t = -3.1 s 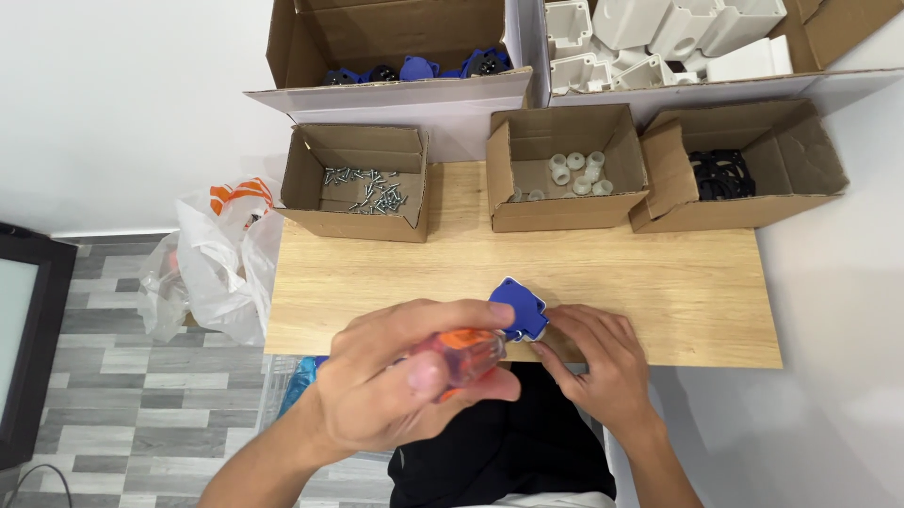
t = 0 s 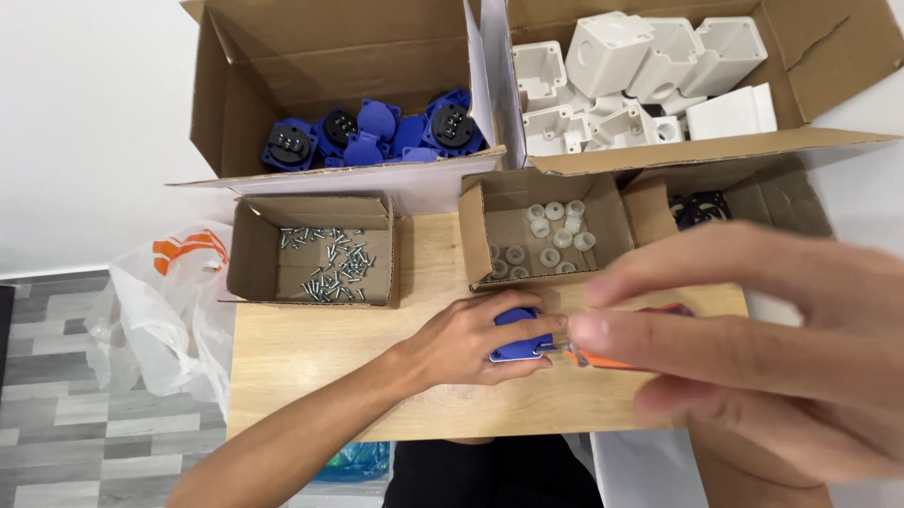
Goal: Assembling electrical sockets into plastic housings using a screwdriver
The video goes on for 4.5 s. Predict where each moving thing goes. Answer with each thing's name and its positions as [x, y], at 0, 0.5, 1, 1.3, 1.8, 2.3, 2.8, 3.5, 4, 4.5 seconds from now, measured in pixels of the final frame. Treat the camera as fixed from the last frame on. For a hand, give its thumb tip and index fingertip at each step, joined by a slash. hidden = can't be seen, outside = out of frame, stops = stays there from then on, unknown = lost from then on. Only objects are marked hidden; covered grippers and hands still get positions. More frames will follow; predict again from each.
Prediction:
orange-handled screwdriver: hidden [610, 352] [608, 353] [604, 386] [600, 370] [599, 369] [614, 357] [610, 344] [607, 399] [606, 403]
left hand: [547, 365]/[559, 324] [544, 372]/[553, 327] [542, 368]/[552, 326] [543, 372]/[544, 325] [541, 368]/[553, 326] [541, 371]/[550, 324] [539, 366]/[553, 326] [539, 366]/[551, 326] [537, 360]/[553, 326] [533, 362]/[539, 328]

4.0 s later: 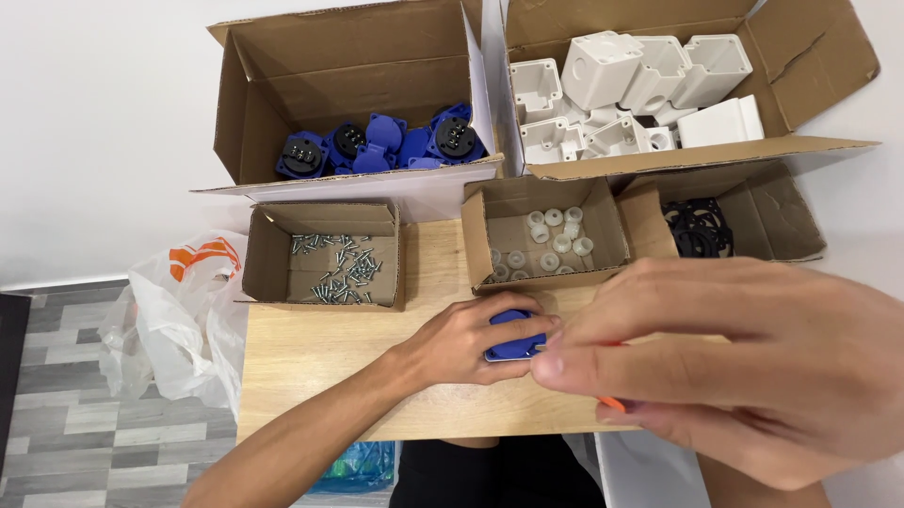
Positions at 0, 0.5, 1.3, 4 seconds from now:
orange-handled screwdriver: [593, 373] [593, 378] [591, 367] [470, 252]
right hand: [629, 402]/[549, 374] [603, 410]/[528, 352] [590, 442]/[532, 340] [504, 292]/[505, 214]

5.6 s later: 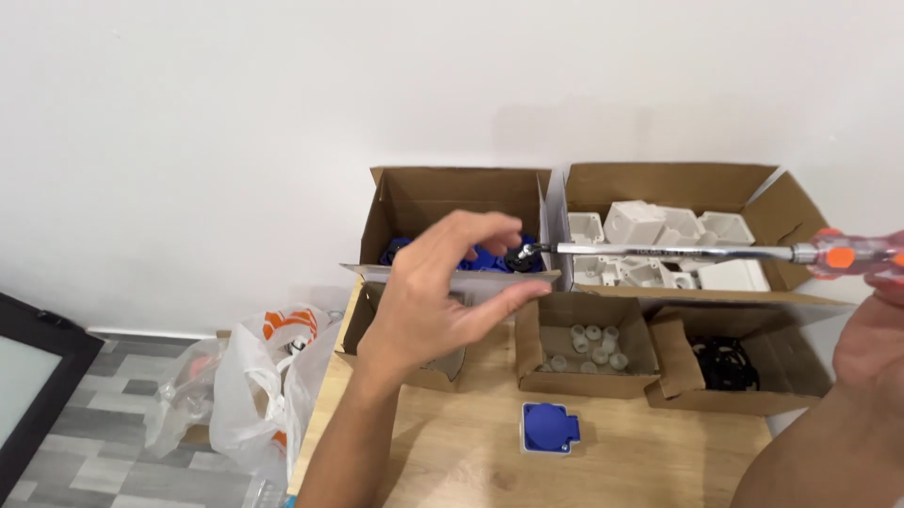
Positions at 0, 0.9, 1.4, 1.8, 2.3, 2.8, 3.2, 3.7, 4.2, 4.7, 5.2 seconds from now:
orange-handled screwdriver: [763, 253] [794, 267] [766, 307] [734, 320] [664, 348] [625, 355] [627, 352] [614, 347] [613, 357] [606, 343] [614, 341]
small silver screw: [525, 251] [516, 255] [504, 274] [570, 328] [588, 374] [575, 382] [587, 375] [581, 372] stops
left hand: [545, 291]/[520, 230] [522, 270]/[516, 259] [518, 267]/[521, 267] [576, 338]/[587, 320] [568, 343]/[574, 326] [567, 356]/[560, 345] [564, 448]/[541, 397] [572, 457]/[576, 396] stops
right hand: [884, 283]/[882, 283] outside outside unknown

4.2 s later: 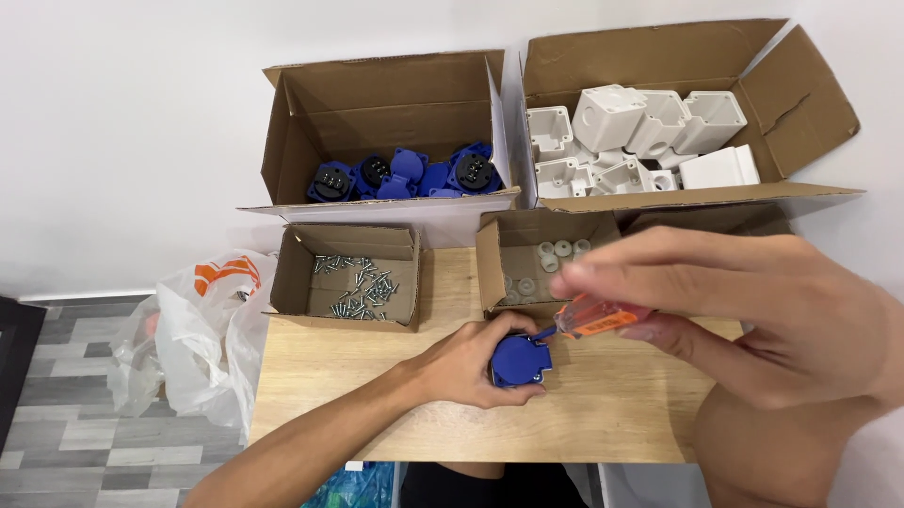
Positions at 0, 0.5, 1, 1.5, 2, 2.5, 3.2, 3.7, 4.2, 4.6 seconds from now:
orange-handled screwdriver: [582, 317] [572, 294] [583, 297] [565, 296] [569, 311] [588, 312] [569, 319] [575, 328] [563, 313] [571, 327]
right hand: [646, 316]/[575, 278] [562, 335]/[553, 253] [599, 313]/[575, 255] [589, 315]/[538, 250] [580, 331]/[554, 287] [545, 396]/[597, 279] [580, 341]/[570, 309] [641, 324]/[566, 287] [567, 349]/[556, 274] [604, 335]/[558, 314]

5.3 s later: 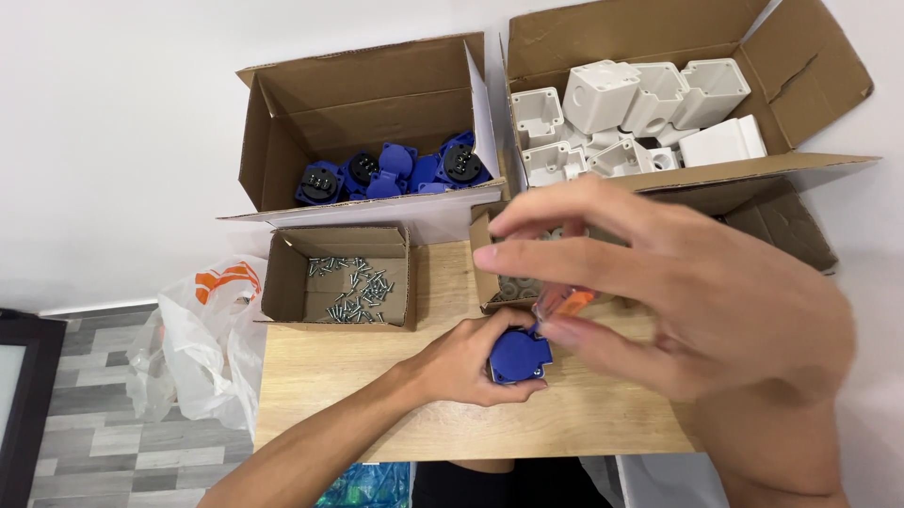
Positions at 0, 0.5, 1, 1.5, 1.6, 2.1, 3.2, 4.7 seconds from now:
orange-handled screwdriver: [561, 303] [558, 305] [548, 317] [560, 305] [552, 303] [607, 306] [554, 215] [507, 190]
small silver screw: [533, 334] [536, 333] [523, 339] [509, 345] [505, 346] [545, 334] hidden hidden
left hand: [539, 392]/[534, 326] [540, 392]/[536, 325] [540, 391]/[534, 326] [535, 396]/[534, 326] [535, 397]/[532, 327] [535, 397]/[535, 331] [532, 399]/[534, 330] [466, 352]/[433, 328]
right hand: [550, 341]/[489, 263] [561, 333]/[518, 282] [520, 339]/[487, 285] [560, 341]/[540, 270] [541, 353]/[539, 261] [627, 316]/[592, 286] [627, 226]/[615, 169] [561, 188]/[601, 138]

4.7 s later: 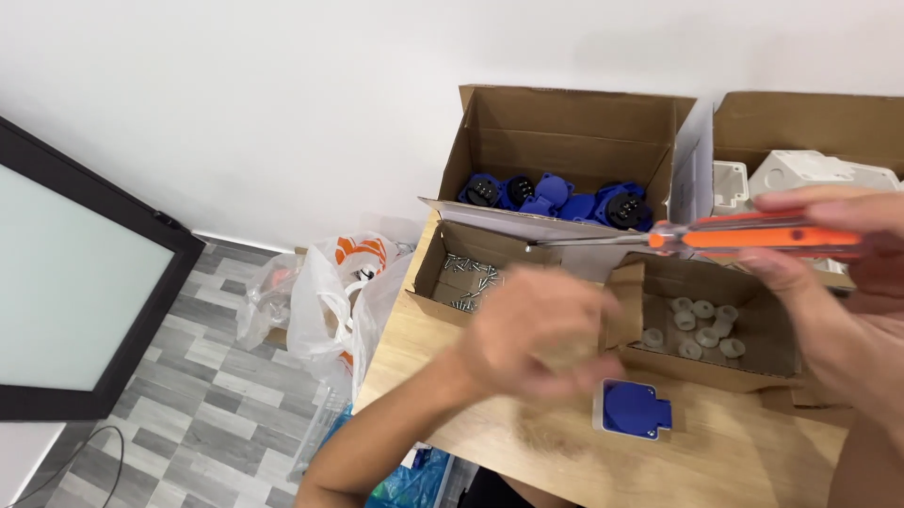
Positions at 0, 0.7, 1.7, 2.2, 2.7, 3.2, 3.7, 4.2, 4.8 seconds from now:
orange-handled screwdriver: [692, 237] [691, 370] outside outside outside outside outside outside outside
blue socket in white housing: [633, 409] [633, 409] [633, 409] [633, 409] [633, 409] [633, 409] [637, 410] [619, 425] [617, 423]
small silver screw: [528, 246] [476, 336] [457, 456] [459, 451] [464, 466] [511, 469] [629, 466] outside [639, 478]
left hand: [622, 367]/[598, 335] [486, 349]/[499, 327] [446, 452]/[464, 445] [448, 453]/[465, 450] [455, 460]/[469, 461] [512, 476]/[527, 481] [632, 463]/[649, 398] [642, 467]/[652, 414] [636, 473]/[653, 413]
right hand: [751, 250]/[822, 214] [792, 405]/[806, 359] outside outside outside outside outside outside outside

